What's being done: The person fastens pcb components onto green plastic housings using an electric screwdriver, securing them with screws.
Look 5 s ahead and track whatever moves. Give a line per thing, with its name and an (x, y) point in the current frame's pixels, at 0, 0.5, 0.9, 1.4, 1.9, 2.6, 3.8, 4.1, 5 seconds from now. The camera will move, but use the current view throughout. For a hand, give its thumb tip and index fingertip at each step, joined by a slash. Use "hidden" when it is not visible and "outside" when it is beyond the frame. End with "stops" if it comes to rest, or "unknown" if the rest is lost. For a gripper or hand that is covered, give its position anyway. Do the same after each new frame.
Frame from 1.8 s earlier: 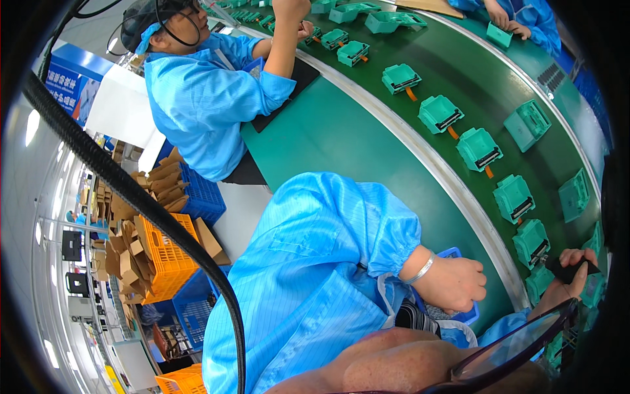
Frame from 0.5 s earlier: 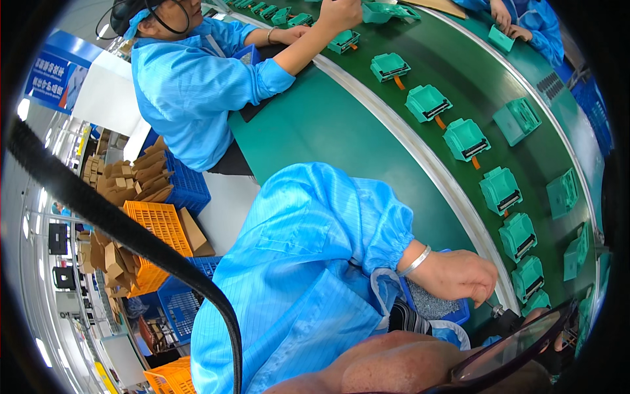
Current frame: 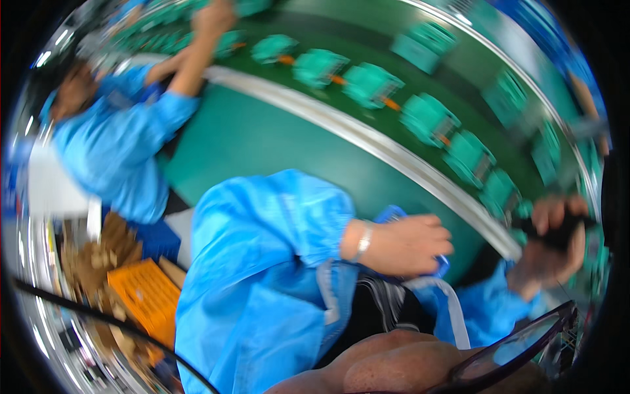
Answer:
green and black electric screwdriver: (566, 231) (572, 220) (563, 210) (562, 211) (552, 198) (567, 231) (560, 263) (559, 269) (559, 277)
left hand: (416, 274)/(420, 264) (413, 256)/(421, 252) (417, 244)/(426, 235) (421, 257)/(424, 237) (426, 250)/(435, 243) (418, 258)/(429, 248) (489, 247)/(482, 246) (491, 261)/(481, 264) (491, 256)/(486, 253)
right hand: (579, 236)/(572, 202) (586, 213)/(578, 191) (573, 195)/(564, 181) (571, 199)/(562, 183) (543, 185)/(537, 178) (576, 229)/(567, 198) (564, 306)/(575, 270) (559, 306)/(573, 270) (557, 310)/(573, 279)

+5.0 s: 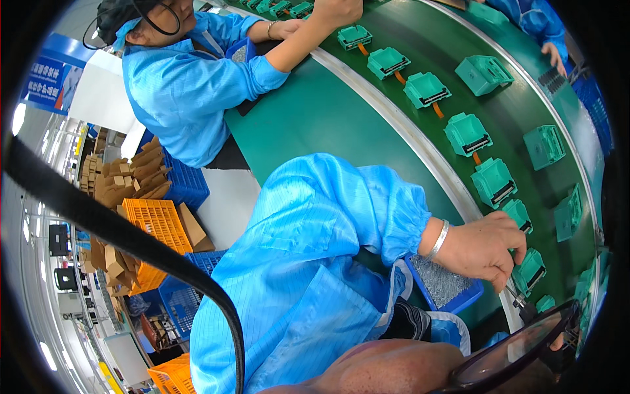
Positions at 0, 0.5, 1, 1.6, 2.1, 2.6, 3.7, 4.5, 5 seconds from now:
green and black electric screwdriver: (551, 340) (553, 344) (565, 290) (562, 281) (560, 272) (555, 251) (562, 303) (553, 327) (562, 338)
left hand: (495, 292)/(490, 288) (487, 292)/(492, 276) (484, 219)/(496, 213) (482, 220)/(489, 216) (483, 219)/(489, 215) (480, 212)/(485, 207) (448, 304)/(459, 291) (498, 285)/(497, 275) (493, 290)/(497, 279)

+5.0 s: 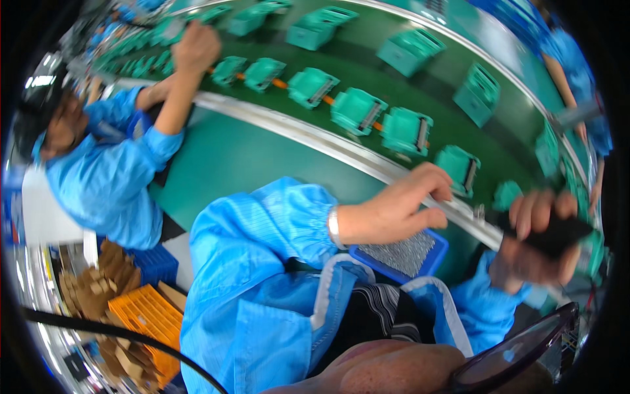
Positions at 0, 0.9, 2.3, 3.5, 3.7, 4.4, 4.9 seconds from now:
green and black electric screwdriver: (556, 234) (539, 182) (545, 201) (532, 225) (534, 218) (537, 210) (540, 205)
left hand: (441, 229)/(440, 216) (424, 248)/(426, 231) (432, 224)/(432, 212) (455, 230)/(453, 220) (456, 237)/(455, 222) (435, 255)/(436, 244) (432, 257)/(433, 246)
right hand: (577, 260)/(561, 201) (552, 185)/(533, 152) (567, 217)/(539, 168) (553, 264)/(543, 206) (553, 235)/(533, 194) (546, 214)/(531, 184) (550, 202)/(538, 175)

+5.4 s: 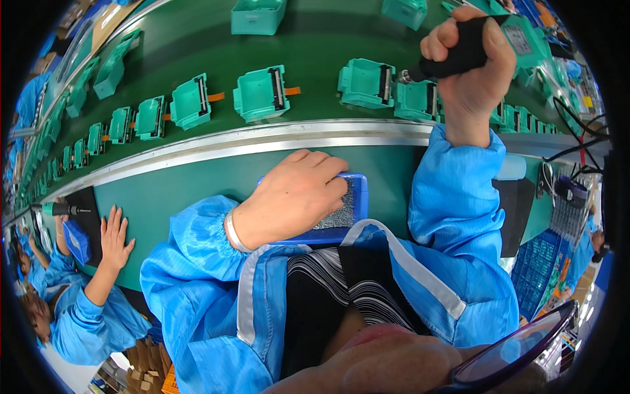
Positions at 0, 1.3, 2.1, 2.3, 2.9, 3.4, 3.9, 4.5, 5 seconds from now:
green and black electric screwdriver: (477, 47) (449, 53) (459, 89) (464, 111) (469, 120) (471, 149) (522, 87) (495, 76) (515, 99)
left hand: (336, 204)/(334, 192) (343, 211)/(340, 197) (354, 183)/(345, 171) (351, 170)/(342, 162) (362, 172)/(356, 161) (365, 176)/(360, 167) (334, 214)/(330, 200) (336, 208)/(334, 195) (350, 213)/(348, 184)
right hand: (509, 37)/(464, 12) (453, 40)/(422, 30) (499, 68)/(452, 49) (518, 92)/(466, 84) (516, 153)/(482, 113) (529, 194)/(486, 131) (555, 97)/(514, 45) (507, 69)/(473, 39) (557, 111)/(509, 57)

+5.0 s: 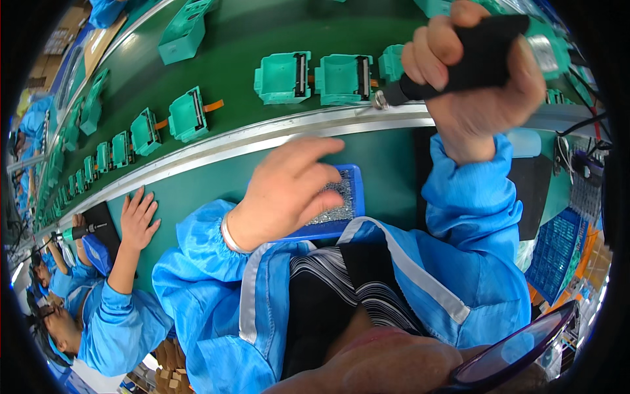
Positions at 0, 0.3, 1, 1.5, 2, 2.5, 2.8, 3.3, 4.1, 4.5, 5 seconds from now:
green and black electric screwdriver: (482, 57) (490, 127) (478, 73) (432, 30) (423, 37) (425, 41) (492, 74) (515, 113) (534, 122) (519, 129) (498, 67)
left hand: (335, 206)/(328, 178) (333, 185)/(330, 152) (332, 164)/(327, 142) (339, 197)/(334, 186) (351, 197)/(342, 186) (362, 199)/(349, 183) (360, 186)/(345, 170) (360, 174)/(348, 162) (368, 184)/(353, 170) (368, 178)/(355, 170) (372, 201)/(365, 178)
right hand: (540, 62)/(462, 9) (562, 205)/(478, 98) (547, 120)/(432, 17) (447, 10)/outside (427, 29)/(390, 20) (416, 33)/(384, 17) (543, 103)/(461, 34) (568, 160)/(479, 80) (566, 179)/(481, 100) (563, 184)/(488, 103) (538, 69)/(481, 21)

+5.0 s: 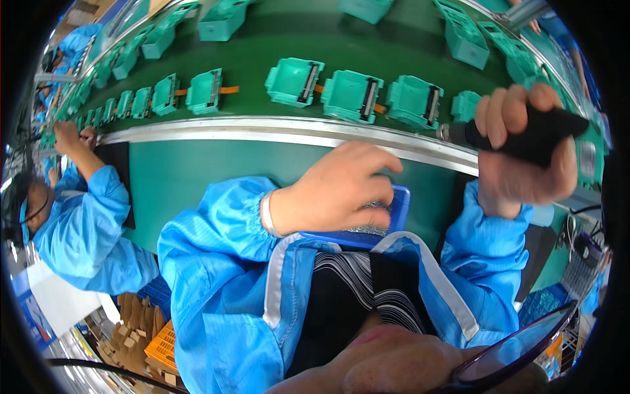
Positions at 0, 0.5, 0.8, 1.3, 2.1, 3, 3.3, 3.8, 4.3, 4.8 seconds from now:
green and black electric screwdriver: (537, 138) (523, 107) (512, 102) (485, 84) (512, 122) (520, 185) (541, 122) (538, 112) (528, 111) (527, 112)
left hand: (379, 222)/(379, 199) (369, 219)/(371, 204) (368, 223)/(371, 205) (370, 213)/(372, 200) (395, 201)/(387, 184) (411, 188)/(410, 170) (384, 220)/(384, 203) (377, 222)/(380, 206) (385, 223)/(387, 206) (392, 216)/(397, 202)
right hand: (573, 152)/(536, 90) (542, 109)/(512, 67) (525, 102)/(494, 68) (488, 79)/(463, 57) (546, 141)/(509, 94) (543, 223)/(517, 155) (568, 128)/(542, 85) (553, 105)/(531, 81) (538, 105)/(517, 86) (536, 108)/(513, 80)

